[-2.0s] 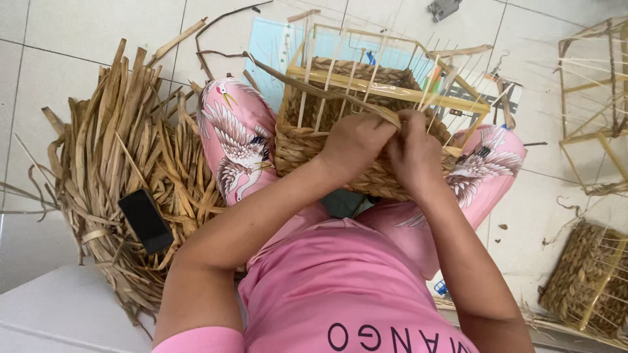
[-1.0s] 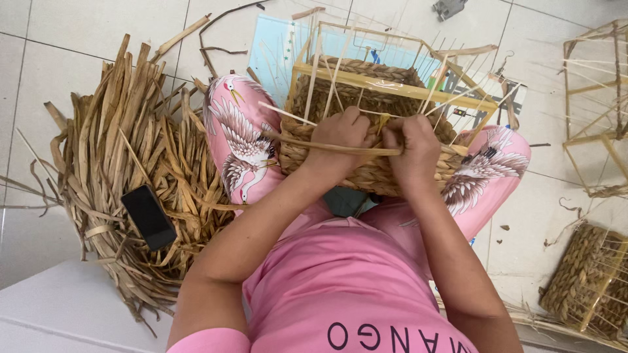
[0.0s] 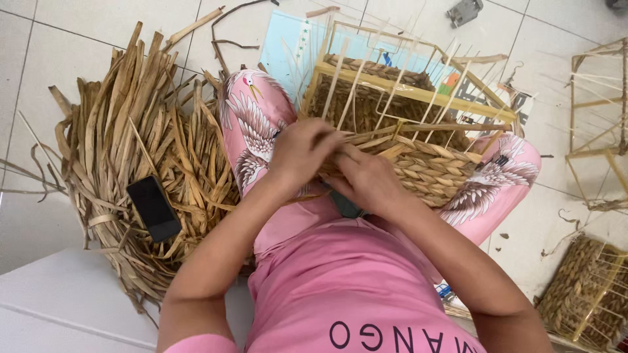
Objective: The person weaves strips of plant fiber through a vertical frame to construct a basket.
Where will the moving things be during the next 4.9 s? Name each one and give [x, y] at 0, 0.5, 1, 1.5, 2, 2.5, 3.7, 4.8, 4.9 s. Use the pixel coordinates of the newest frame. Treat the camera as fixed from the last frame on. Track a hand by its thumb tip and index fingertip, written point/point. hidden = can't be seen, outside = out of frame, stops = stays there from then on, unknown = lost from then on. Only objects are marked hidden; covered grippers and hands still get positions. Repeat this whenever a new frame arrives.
woven basket with wire frame: [404, 120] [407, 120] [401, 119] [409, 122] [414, 127] [419, 118] [405, 117] [412, 105] [409, 106]
narrow brown fiber strip: [378, 135] [359, 134] [291, 136] [272, 129] [272, 129] [272, 129] [282, 131] stops
wide golden fiber strip: hidden hidden hidden [184, 120] [368, 158] [286, 149] [299, 161] [302, 156] [302, 154]
left hand: [335, 135]/[328, 134] [315, 140]/[314, 131] [236, 138]/[227, 133] [189, 147]/[185, 150] [316, 171]/[324, 148] [399, 164]/[404, 135] [391, 134]/[394, 128] [386, 132]/[395, 119] [388, 131]/[393, 122]
right hand: [330, 181]/[330, 161] [363, 167]/[360, 148] [312, 174]/[302, 141] [355, 168]/[350, 159] [438, 159]/[438, 142] [407, 150]/[416, 134] [404, 138]/[410, 131] [414, 132]/[416, 123] [413, 134]/[413, 128]

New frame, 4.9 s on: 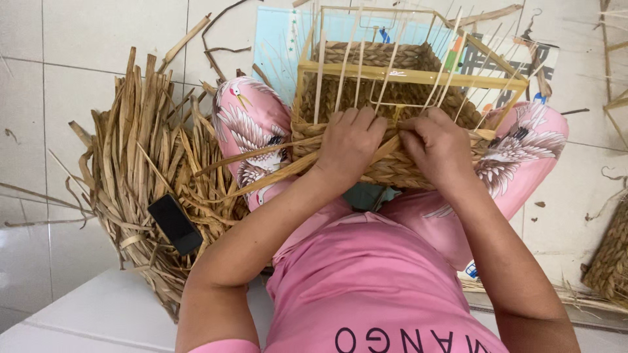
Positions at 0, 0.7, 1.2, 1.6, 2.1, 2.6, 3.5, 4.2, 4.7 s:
narrow brown fiber strip: [270, 149] [274, 139] [270, 153] [264, 181] [262, 172] [259, 162] [276, 160] [267, 193] hidden
wide golden fiber strip: [289, 170] [295, 174] [274, 174] [265, 193] [252, 191] [239, 190] [269, 189] [254, 203] [359, 155]
left hand: [377, 133]/[381, 123] [384, 130]/[391, 117] [354, 144]/[359, 128] [339, 165]/[354, 140] [365, 127]/[365, 126] [346, 147]/[350, 120] [381, 164]/[386, 151] [369, 148]/[365, 140] [352, 148]/[354, 139]
right hand: [406, 132]/[406, 125] [400, 124]/[403, 113] [400, 130]/[402, 128] [417, 134]/[407, 120] [417, 132]/[408, 122] [384, 135]/[385, 127] [377, 139]/[380, 132] [381, 136]/[378, 129] [383, 125]/[379, 117]

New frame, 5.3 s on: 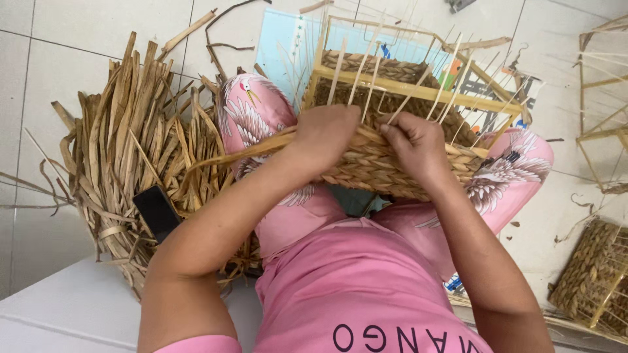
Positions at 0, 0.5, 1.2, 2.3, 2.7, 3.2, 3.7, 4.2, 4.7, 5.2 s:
narrow brown fiber strip: hidden [260, 149] [289, 97] [249, 132] [257, 133] [259, 136] [238, 138] [260, 122] [282, 107] [303, 92]
wide golden fiber strip: [260, 149] [265, 137] [299, 114] [244, 155] [256, 154] [269, 121] [237, 174] [234, 153] [301, 148] [281, 126]
left hand: [354, 131]/[349, 122] [348, 146]/[352, 132] [350, 144]/[364, 154] [324, 126]/[329, 116] [349, 149]/[355, 132] [320, 130]/[336, 148] [318, 137]/[318, 132] [320, 130]/[324, 124] [294, 165]/[299, 139] [324, 140]/[327, 136]
right hand: [383, 128]/[381, 121] [362, 135]/[366, 127] [373, 131]/[375, 121] [368, 128]/[375, 122] [355, 131]/[355, 125] [355, 130]/[353, 121] [351, 128]/[345, 120] [353, 127]/[349, 121] [329, 141]/[330, 130] [341, 136]/[343, 130]

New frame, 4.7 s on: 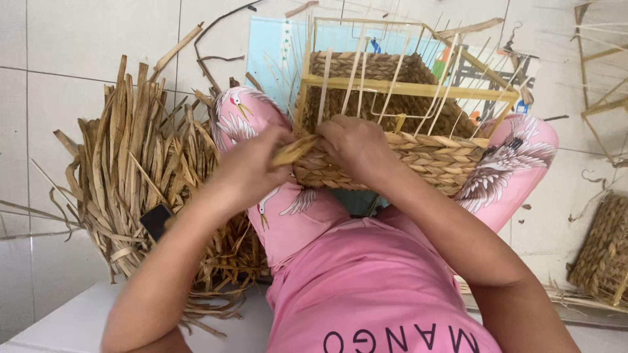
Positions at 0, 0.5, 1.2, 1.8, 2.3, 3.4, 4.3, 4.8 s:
narrow brown fiber strip: [270, 111] [291, 94] [255, 93] [264, 101] [250, 92] [262, 55] [353, 58] [359, 53]
wide golden fiber strip: [292, 151] [273, 129] [242, 130] [233, 146] [211, 137] [294, 195] [291, 192] [287, 186]
left hand: [286, 169]/[289, 142] [315, 142]/[317, 137] [317, 159]/[307, 118] [304, 156]/[296, 144] [288, 121]/[290, 116] [308, 105]/[307, 89] [306, 115]/[291, 106] [254, 91]/[257, 82]
right hand: [320, 141]/[321, 130] [332, 135]/[334, 129] [325, 140]/[316, 132] [325, 124]/[321, 117] [321, 126]/[325, 115] [314, 124]/[317, 119] [303, 141]/[308, 125] [319, 129]/[310, 108]

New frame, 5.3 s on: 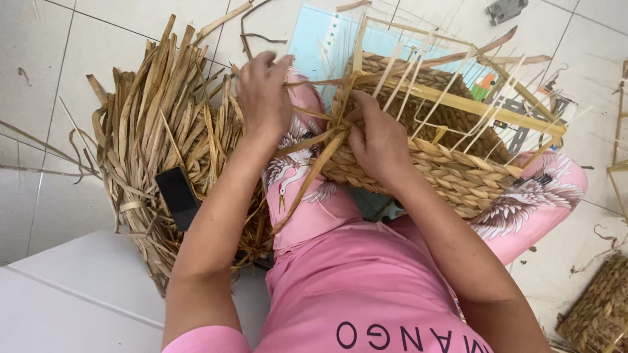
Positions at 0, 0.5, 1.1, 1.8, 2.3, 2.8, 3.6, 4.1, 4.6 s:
woven basket with wire frame: [442, 126] [440, 124] [430, 126] [425, 124] [410, 129] [423, 121] [428, 119] [427, 117] [444, 119]
narrow brown fiber strip: [339, 81] [294, 81] hidden hidden hidden hidden hidden hidden hidden
wide golden fiber strip: [314, 175] [313, 175] [316, 175] [315, 172] [304, 181] [304, 181] [310, 175] [325, 136] [249, 129]
flat tan fiber strip: hidden hidden hidden [186, 111] [321, 144] [260, 140] [263, 117] [282, 114] [245, 131]
left hand: [280, 78]/[288, 61] [229, 83]/[237, 85] [191, 95]/[208, 107] [184, 130]/[185, 137] [267, 159]/[267, 148] [337, 117]/[333, 111] [333, 118]/[336, 109] [330, 149]/[330, 135] [336, 119]/[329, 116]
right hand: [356, 128]/[356, 91] [356, 130]/[356, 91] [360, 126]/[363, 87] [371, 126]/[372, 100] [383, 143]/[377, 112] [365, 123]/[364, 117] [353, 126]/[358, 122] [342, 115]/[348, 105] [343, 121]/[348, 112]

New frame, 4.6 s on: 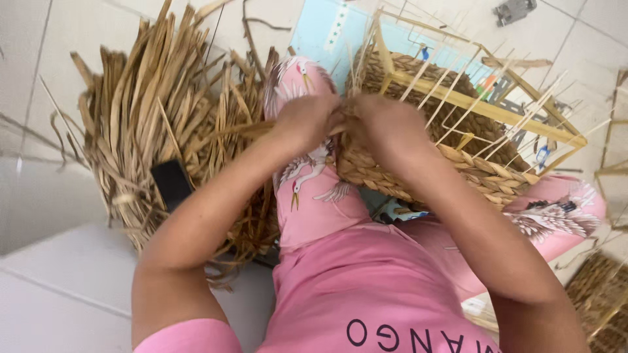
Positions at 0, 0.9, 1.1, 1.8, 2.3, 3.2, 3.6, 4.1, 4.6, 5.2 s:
woven basket with wire frame: [451, 118] [415, 183] [417, 183] [424, 149] [419, 137] [417, 130] [411, 132] [400, 128] [409, 130] [410, 133]
wide golden fiber strip: [255, 127] [385, 220] [385, 226] [401, 187] [414, 162] [346, 154] [340, 157] [374, 188] [393, 148] [445, 125]
flat tan fiber strip: [250, 129] [385, 207] [384, 214] [385, 174] [377, 165] [347, 151] [334, 151] [337, 145] [335, 142] [363, 116]
left hand: [342, 118]/[335, 115] [316, 89]/[297, 94] [304, 88]/[301, 106] [332, 87]/[306, 64] [446, 202]/[456, 193] [486, 199]/[499, 183] [460, 194]/[463, 192] [449, 216]/[437, 205] [449, 172]/[454, 170] [474, 208]/[489, 200]
right hand: [350, 120]/[354, 111] [477, 245]/[485, 244] [477, 252]/[487, 246] [499, 202]/[504, 191] [501, 194]/[506, 192] [478, 205]/[484, 197] [485, 196]/[488, 194] [483, 189]/[483, 193] [493, 194]/[495, 191] [472, 193]/[479, 191]

